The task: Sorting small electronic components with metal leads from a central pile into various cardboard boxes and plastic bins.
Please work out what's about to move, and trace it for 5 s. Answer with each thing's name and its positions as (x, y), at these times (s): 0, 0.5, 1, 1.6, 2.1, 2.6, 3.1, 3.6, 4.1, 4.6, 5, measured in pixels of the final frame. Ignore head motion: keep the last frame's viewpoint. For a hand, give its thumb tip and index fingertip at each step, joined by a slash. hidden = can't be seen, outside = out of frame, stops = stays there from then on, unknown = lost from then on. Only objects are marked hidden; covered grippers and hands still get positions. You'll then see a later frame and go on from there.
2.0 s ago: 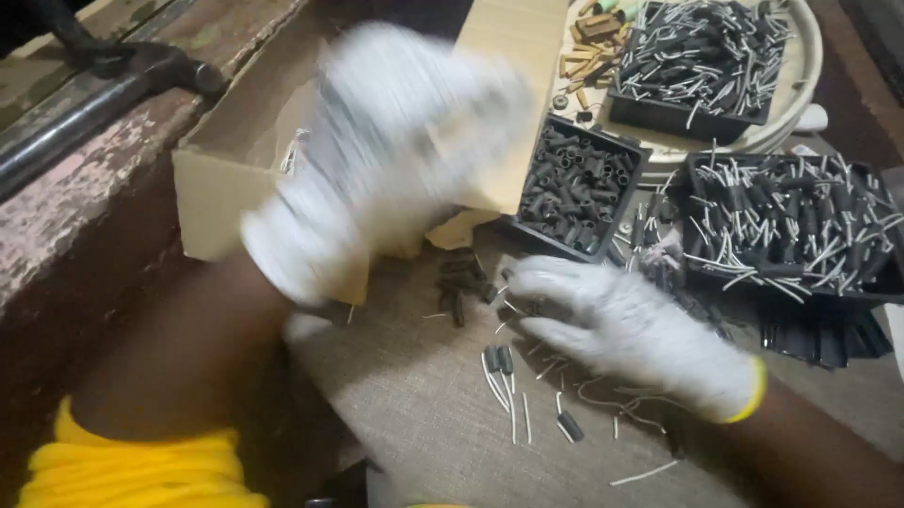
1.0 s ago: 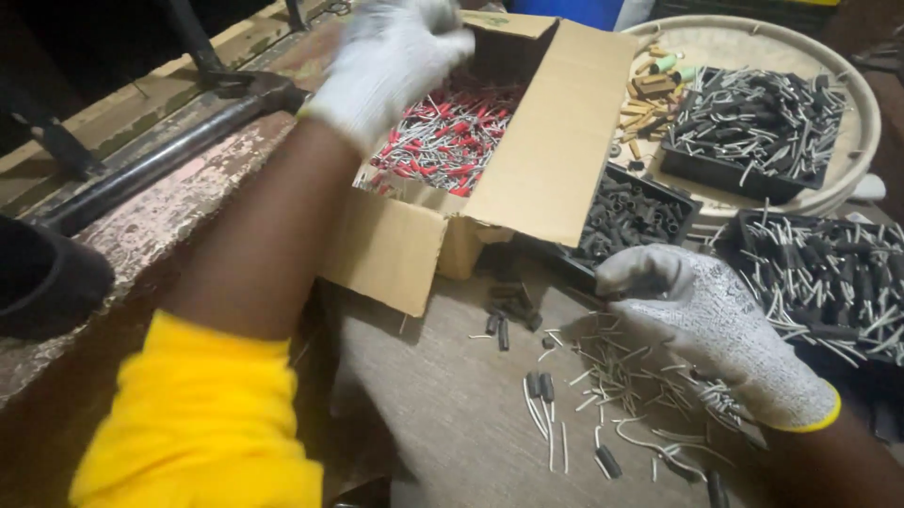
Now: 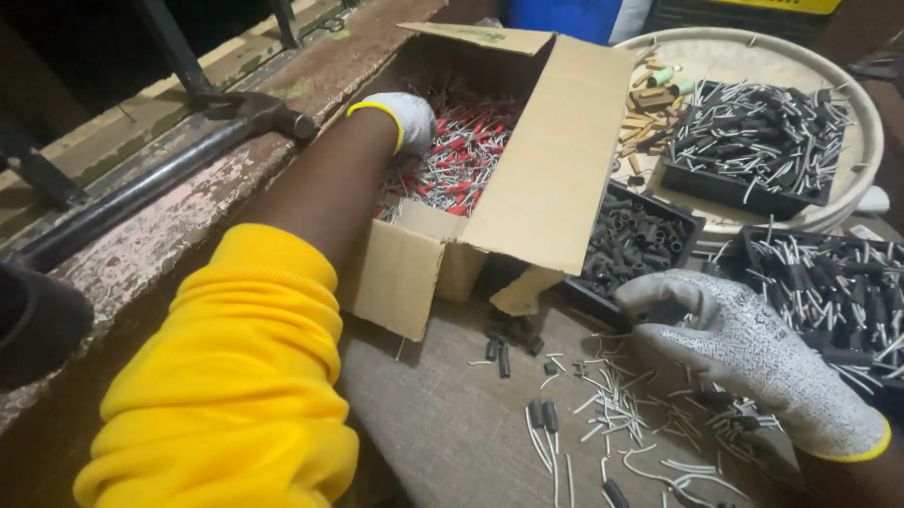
bunch of white wires: hidden hidden hidden hidden hidden hidden hidden hidden (418, 118) (419, 110) (465, 39)
left hand: (409, 160)/(425, 156) (408, 170)/(406, 155) (419, 167)/(410, 152) (417, 163)/(403, 157) (418, 154)/(413, 147) (413, 153)/(421, 150) (416, 156)/(415, 147) (411, 145)/(401, 155) (427, 128)/(405, 147) (408, 123)/(408, 126) (484, 45)/(482, 59)

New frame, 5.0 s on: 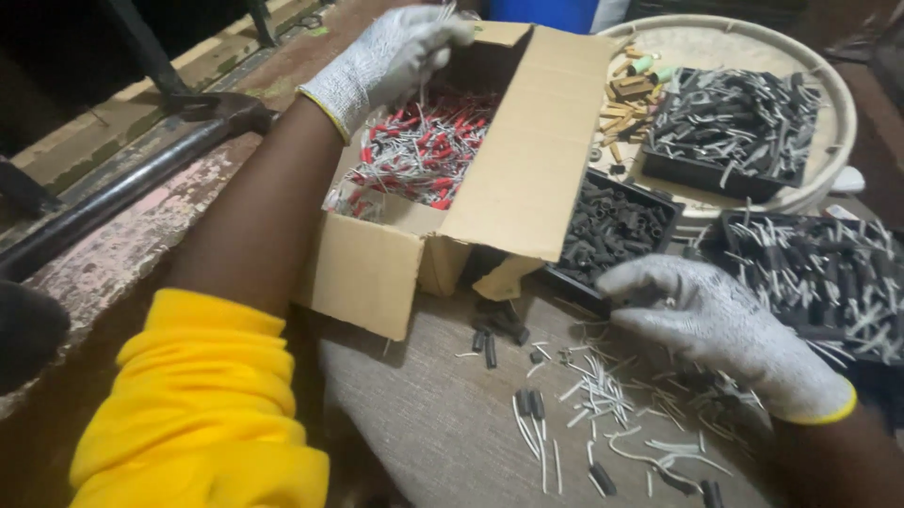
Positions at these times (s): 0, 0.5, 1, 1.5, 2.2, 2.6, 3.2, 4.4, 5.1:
bunch of white wires: (441, 31) (669, 325) (608, 382) (608, 382) (608, 382) (608, 382) (608, 382) (608, 382) hidden
bunch of white wires: hidden hidden hidden hidden hidden hidden hidden (427, 75) (691, 325)
left hand: (461, 37)/(459, 51) (628, 360)/(645, 352) (659, 348)/(667, 328) (430, 86)/(432, 95) (401, 151)/(405, 143) (397, 157)/(401, 144) (391, 155)/(407, 133) (420, 89)/(424, 101) (675, 345)/(687, 338)
right hand: (618, 316)/(601, 291) (669, 273)/(666, 237) (664, 280)/(659, 243) (657, 290)/(654, 249) (647, 300)/(640, 264) (646, 302)/(639, 265) (639, 306)/(630, 269) (636, 213)/(636, 179) (699, 229)/(671, 197)

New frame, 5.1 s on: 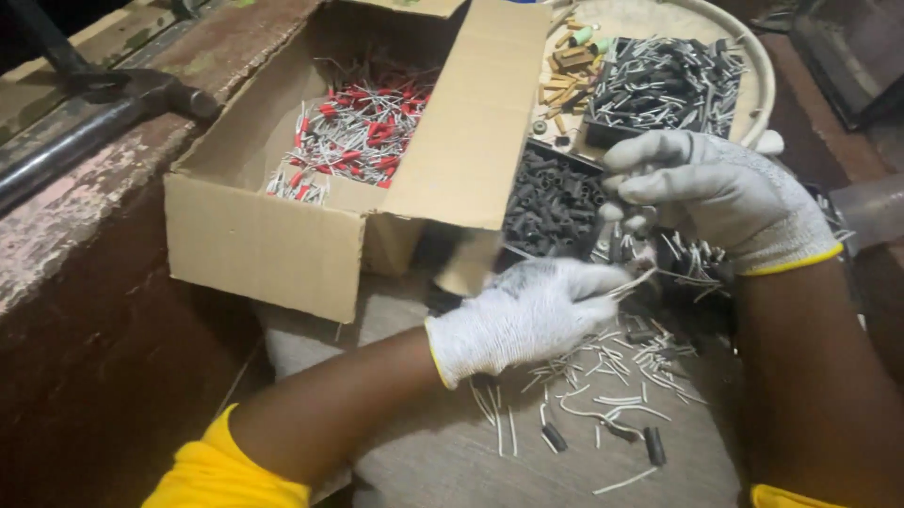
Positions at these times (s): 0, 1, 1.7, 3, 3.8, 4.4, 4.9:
cardboard box with flaps: (362, 147) (345, 145) (356, 132) (348, 150) (348, 150) (327, 153) (332, 157)
bunch of white wires: hidden hidden hidden (583, 187) (566, 331) hidden hidden
left hand: (612, 306)/(624, 300) (367, 70)/(360, 52) (366, 125)/(348, 123) (590, 167)/(605, 155) (607, 232)/(608, 223) (457, 149)/(420, 104) (420, 161)/(377, 122)
right hand: (630, 195)/(604, 165) (382, 73)/(365, 40) (414, 79)/(408, 40) (594, 153)/(572, 109) (590, 163)/(577, 125) (588, 163)/(583, 123) (583, 167)/(577, 127)

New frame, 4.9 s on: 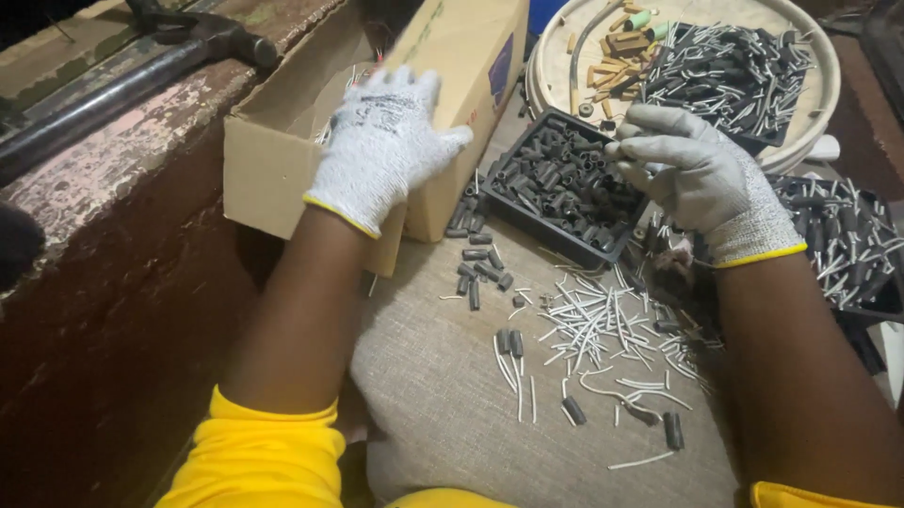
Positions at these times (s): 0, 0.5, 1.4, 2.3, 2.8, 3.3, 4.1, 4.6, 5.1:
small black sleeve: (609, 127) hidden hidden hidden hidden hidden (582, 166) (580, 167) (588, 171)
white wire lead: hidden hidden hidden hidden (594, 262) (615, 185) (617, 169) (611, 164) (602, 166)
left hand: (469, 131)/(429, 90) (660, 203)/(627, 162) (603, 187)/(599, 157) (600, 186)/(591, 165) (593, 185)/(595, 168) (589, 180)/(593, 162) (582, 175)/(583, 160) (582, 177)/(581, 161) (580, 175)/(581, 152)
right hand: (630, 153)/(627, 112) (632, 158)/(638, 134) (599, 184)/(609, 151) (591, 322)/(569, 306) (610, 260)/(598, 248) (628, 207)/(621, 193) (647, 182)/(645, 168) (643, 173)/(644, 160) (630, 195)/(644, 189)

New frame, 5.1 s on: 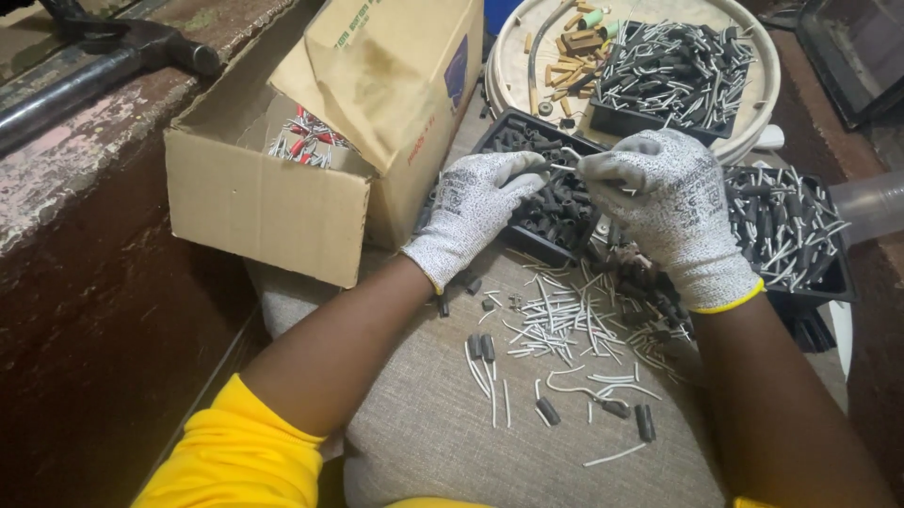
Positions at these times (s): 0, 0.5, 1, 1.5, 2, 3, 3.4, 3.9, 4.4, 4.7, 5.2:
white wire lead: (565, 165) (571, 174) (576, 171) (580, 167) (581, 167) (576, 176) (570, 171) (573, 181) (577, 186) (585, 179) (578, 169)
left hand: (544, 175)/(543, 151) (563, 182)/(562, 157) (549, 177)/(548, 156) (554, 186)/(554, 165) (558, 187)/(557, 168) (551, 190)/(554, 171) (539, 183)/(550, 157) (545, 189)/(552, 162) (548, 193)/(557, 164) (556, 198)/(557, 168) (543, 188)/(548, 172)
right hand: (593, 193)/(607, 185) (575, 195)/(573, 182) (607, 175)/(608, 137) (610, 158)/(606, 169) (609, 167)/(614, 167) (578, 200)/(592, 170) (583, 205)/(582, 168) (611, 199)/(604, 184) (593, 211)/(598, 191) (596, 189)/(599, 186) (600, 195)/(594, 174)

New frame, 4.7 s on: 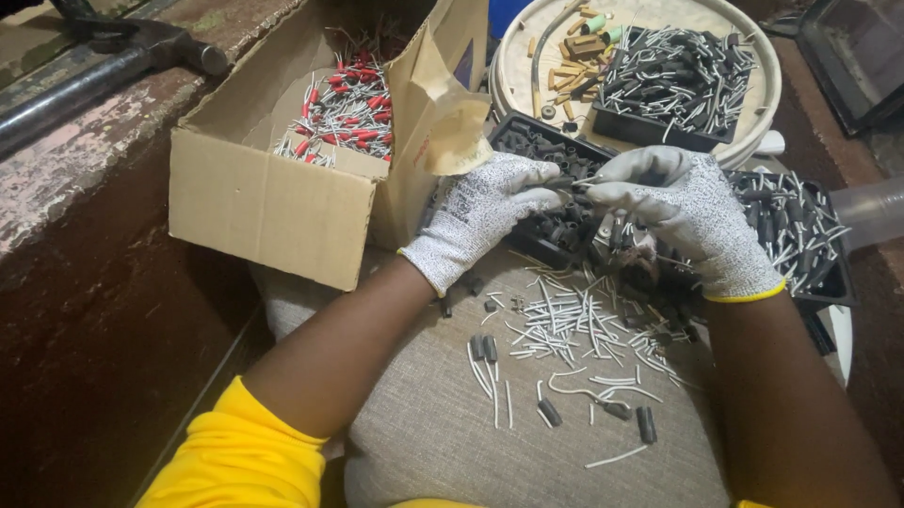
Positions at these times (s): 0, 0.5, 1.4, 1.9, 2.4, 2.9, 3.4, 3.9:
small black sleeve: (559, 183) (553, 176) (546, 173) (547, 170) (547, 166) (557, 177) (558, 180) (563, 173)
white wire lead: (586, 181) (579, 171) (572, 165) (571, 157) (573, 149) (585, 164) stops
white wire lead: hidden hidden hidden (544, 314) (575, 243) (612, 158) (603, 167) (607, 160)
left hand: (558, 199)/(559, 170) (544, 190)/(550, 174) (542, 181)/(540, 159) (544, 179)/(539, 158) (550, 180)/(547, 160) (557, 190)/(561, 171) stops
right hand: (598, 191)/(600, 188) (602, 196)/(596, 176) (558, 323)/(541, 311) (544, 322)/(535, 312) (604, 209)/(590, 168) (649, 144)/(654, 124) (641, 158)/(637, 139) (643, 155)/(641, 141)

